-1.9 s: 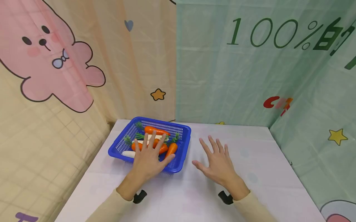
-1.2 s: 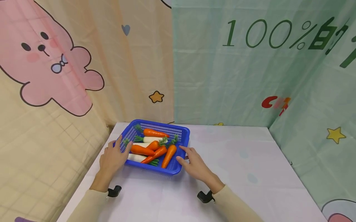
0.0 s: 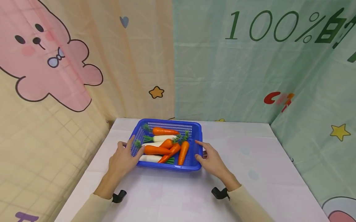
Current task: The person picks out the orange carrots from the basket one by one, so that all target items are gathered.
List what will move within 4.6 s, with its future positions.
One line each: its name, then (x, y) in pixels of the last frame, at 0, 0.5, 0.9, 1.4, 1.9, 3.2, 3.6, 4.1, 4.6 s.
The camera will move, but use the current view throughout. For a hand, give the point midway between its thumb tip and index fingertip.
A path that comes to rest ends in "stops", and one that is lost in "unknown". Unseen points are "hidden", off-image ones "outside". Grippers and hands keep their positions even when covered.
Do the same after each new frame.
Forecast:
blue plastic basket: (166, 146) (176, 148) (182, 150) stops
orange carrot: (156, 150) (156, 150) (156, 150) (156, 150) (156, 150) (164, 159) (166, 156) (173, 143) (185, 130)
left hand: (136, 143) (145, 148) (151, 150) (151, 147) (153, 142) stops
right hand: (195, 149) (206, 151) (213, 153) (212, 153) (203, 146) (163, 158) (163, 156) (170, 144) (186, 132)

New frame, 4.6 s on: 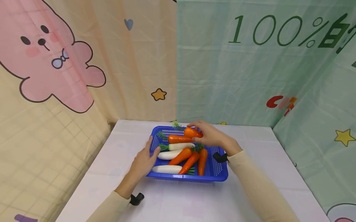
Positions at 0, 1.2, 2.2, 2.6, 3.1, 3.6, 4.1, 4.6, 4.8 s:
orange carrot: (193, 133) (236, 140) (240, 147) (243, 146) stops
right hand: (189, 134) (234, 141) (240, 146) (235, 143) (220, 137) (204, 138) (190, 144) (183, 153) (182, 156)

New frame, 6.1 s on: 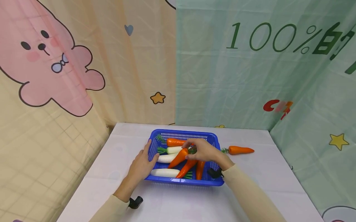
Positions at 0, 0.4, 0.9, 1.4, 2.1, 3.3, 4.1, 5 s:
orange carrot: (179, 158) (180, 153) (178, 147) (178, 143) (191, 139) (236, 143) (240, 151) (239, 156)
right hand: (182, 155) (183, 150) (183, 141) (184, 141) (201, 129) (229, 137) (236, 152) (236, 159)

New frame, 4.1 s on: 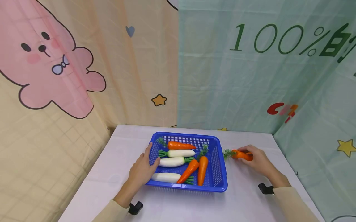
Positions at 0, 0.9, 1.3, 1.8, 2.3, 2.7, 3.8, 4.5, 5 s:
orange carrot: (244, 156) (242, 162) (241, 162) (240, 161) (247, 170) stops
right hand: (239, 156) (239, 163) (240, 164) (240, 163) (239, 163) (228, 156) (191, 168) (191, 169) (194, 167)

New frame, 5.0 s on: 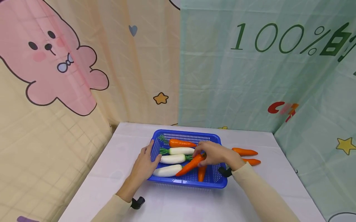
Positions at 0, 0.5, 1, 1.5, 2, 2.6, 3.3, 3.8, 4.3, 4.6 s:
orange carrot: (191, 165) (197, 158) (206, 152) (219, 144) (240, 132) (246, 135) (238, 141) (238, 146) (241, 145) (243, 144)
right hand: (194, 164) (201, 156) (212, 147) (229, 134) (254, 125) (245, 127) (233, 142) (234, 145) (223, 139) (207, 138)

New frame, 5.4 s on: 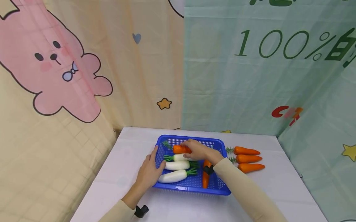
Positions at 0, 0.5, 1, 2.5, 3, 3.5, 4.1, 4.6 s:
orange carrot: (181, 149) (181, 153) (186, 153) (213, 154) (222, 155) (237, 159) (249, 167) (252, 173)
right hand: (181, 151) (180, 153) (183, 155) (211, 155) (221, 156) (235, 161) (249, 169) (252, 175)

